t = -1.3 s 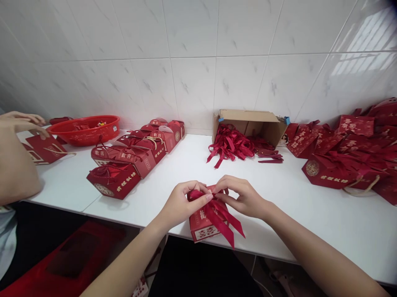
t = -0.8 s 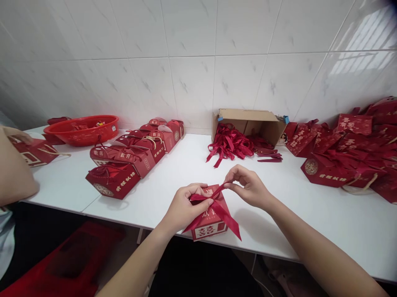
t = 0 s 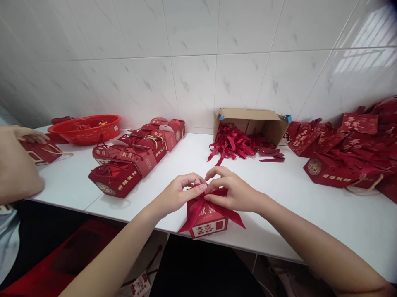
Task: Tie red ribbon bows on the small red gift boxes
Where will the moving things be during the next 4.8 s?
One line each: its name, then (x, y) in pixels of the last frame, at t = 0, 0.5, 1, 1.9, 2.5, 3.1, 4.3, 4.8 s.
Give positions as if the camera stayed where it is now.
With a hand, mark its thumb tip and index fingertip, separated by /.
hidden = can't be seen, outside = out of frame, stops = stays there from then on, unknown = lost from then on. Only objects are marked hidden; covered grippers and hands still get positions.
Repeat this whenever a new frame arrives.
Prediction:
red gift box with ribbon bow: (208, 215) (207, 216) (207, 214) (203, 213) (204, 213) (205, 217) (213, 199) (300, 166)
left hand: (207, 186)/(202, 197) (201, 184)/(197, 194) (202, 189)/(197, 195) (207, 198)/(204, 197) (198, 190)/(192, 199) (194, 189)/(188, 198) (178, 188)/(177, 179) (178, 187)/(177, 178)
right hand: (207, 198)/(207, 199) (210, 200)/(212, 203) (209, 201)/(212, 202) (223, 192)/(224, 196) (223, 183)/(221, 182) (202, 202)/(205, 205) (225, 175)/(222, 175) (358, 104)/(340, 99)

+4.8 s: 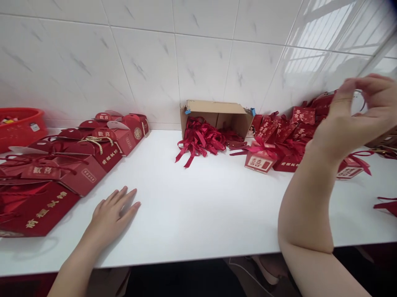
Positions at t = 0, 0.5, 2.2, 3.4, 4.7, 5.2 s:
red gift box with cord handles: (31, 208) (31, 208) (35, 222) (177, 223) (180, 221) (181, 220)
left hand: (136, 204)/(136, 192) (136, 205)/(135, 192) (0, 228)/outside (143, 220)/(145, 179) (182, 243)/(154, 208) (182, 243)/(154, 208)
right hand: (311, 99)/(295, 94) (320, 104)/(305, 92) (227, 172)/(226, 170) (227, 172)/(224, 169) (204, 164)/(194, 161) (193, 172)/(188, 170)

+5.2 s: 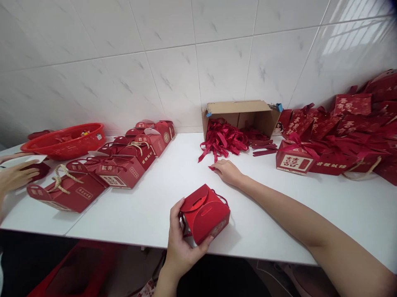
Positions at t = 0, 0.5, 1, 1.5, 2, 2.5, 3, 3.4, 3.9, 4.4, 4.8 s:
red gift box with cord handles: (205, 214) (201, 213) (190, 212) (194, 211) (196, 214) (189, 219) (197, 218) (211, 225) (214, 227) stops
red satin ribbon: (215, 162) (224, 177) (258, 240) (235, 245) (233, 245) (215, 247) (242, 197) (239, 229) (235, 228) (235, 224) (227, 221)
left hand: (207, 234)/(183, 201) (205, 230)/(177, 203) (196, 230)/(164, 211) (186, 208)/(194, 196) (190, 207)/(198, 201) (176, 194)/(180, 189) (175, 213)/(171, 204) (187, 221)/(176, 209) (189, 225)/(176, 211) (190, 232)/(177, 215) (187, 213)/(187, 222)

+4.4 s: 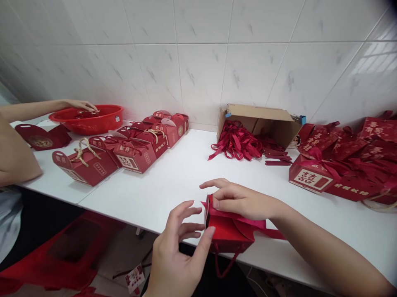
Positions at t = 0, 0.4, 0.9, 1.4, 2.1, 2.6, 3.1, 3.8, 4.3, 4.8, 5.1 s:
red satin ribbon: (254, 224) (243, 220) (214, 207) (225, 209) (223, 211) (223, 213) (222, 216) (226, 206) (224, 204) (225, 205) (225, 201)
left hand: (204, 223)/(191, 204) (200, 204)/(199, 214) (160, 211)/(153, 207) (215, 206)/(203, 208) (204, 205)/(186, 218) (209, 233)/(201, 197) (206, 225)/(199, 197) (186, 216)/(189, 222) (183, 210)/(183, 193) (171, 201)/(173, 194) (169, 193)/(172, 188)
right hand: (214, 207)/(221, 220) (216, 205)/(218, 211) (256, 210)/(249, 204) (246, 225)/(247, 215) (252, 208)/(255, 220) (249, 232)/(238, 198) (243, 250)/(239, 198) (277, 233)/(274, 231) (274, 225)/(271, 207) (281, 217)/(280, 210) (284, 206)/(283, 206)

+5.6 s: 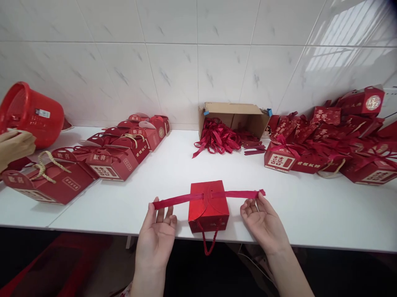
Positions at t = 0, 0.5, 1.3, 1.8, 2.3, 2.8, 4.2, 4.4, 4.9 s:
red satin ribbon: (208, 196) (206, 191) (205, 199) (203, 198) (196, 203) (204, 200) (203, 159) (204, 179) (203, 197)
left hand: (155, 204)/(156, 198) (127, 180)/(128, 179) (174, 130)/(169, 125) (173, 129)/(170, 123) (169, 124)/(166, 116) (177, 127)/(175, 119) (180, 164)/(172, 128) (151, 183)/(147, 155) (156, 202)/(161, 189)
right hand: (258, 194)/(258, 195) (271, 172)/(272, 173) (236, 122)/(231, 118) (234, 125)/(230, 122) (238, 123)/(234, 122) (239, 118)/(236, 122) (239, 157)/(231, 149) (255, 167)/(251, 167) (257, 188)/(252, 181)

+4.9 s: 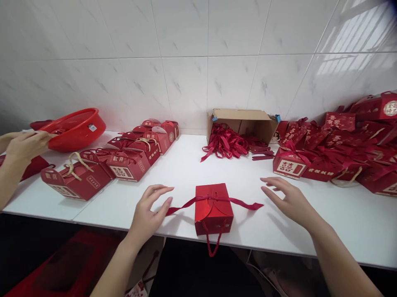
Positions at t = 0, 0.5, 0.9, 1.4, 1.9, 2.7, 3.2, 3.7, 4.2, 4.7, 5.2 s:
red satin ribbon: (212, 198) (212, 198) (212, 198) (213, 199) (213, 197) (213, 198) (228, 192) (228, 186) (223, 186) (224, 191) (220, 189)
left hand: (168, 201)/(173, 189) (211, 223)/(207, 189) (193, 205)/(196, 183) (200, 200)/(193, 195) (201, 200)/(194, 197) (200, 199)/(193, 197) (226, 203)/(220, 192) (220, 192)/(221, 191) (223, 187)/(219, 177) (213, 187)/(221, 183) (210, 186)/(213, 179)
right hand: (266, 193)/(261, 186) (224, 227)/(218, 183) (233, 210)/(226, 177) (225, 221)/(219, 184) (234, 194)/(226, 192) (236, 197)/(244, 209) (239, 189)/(241, 197) (239, 184)/(237, 191) (235, 182)/(232, 185) (233, 186)/(231, 195) (225, 191)/(220, 188)

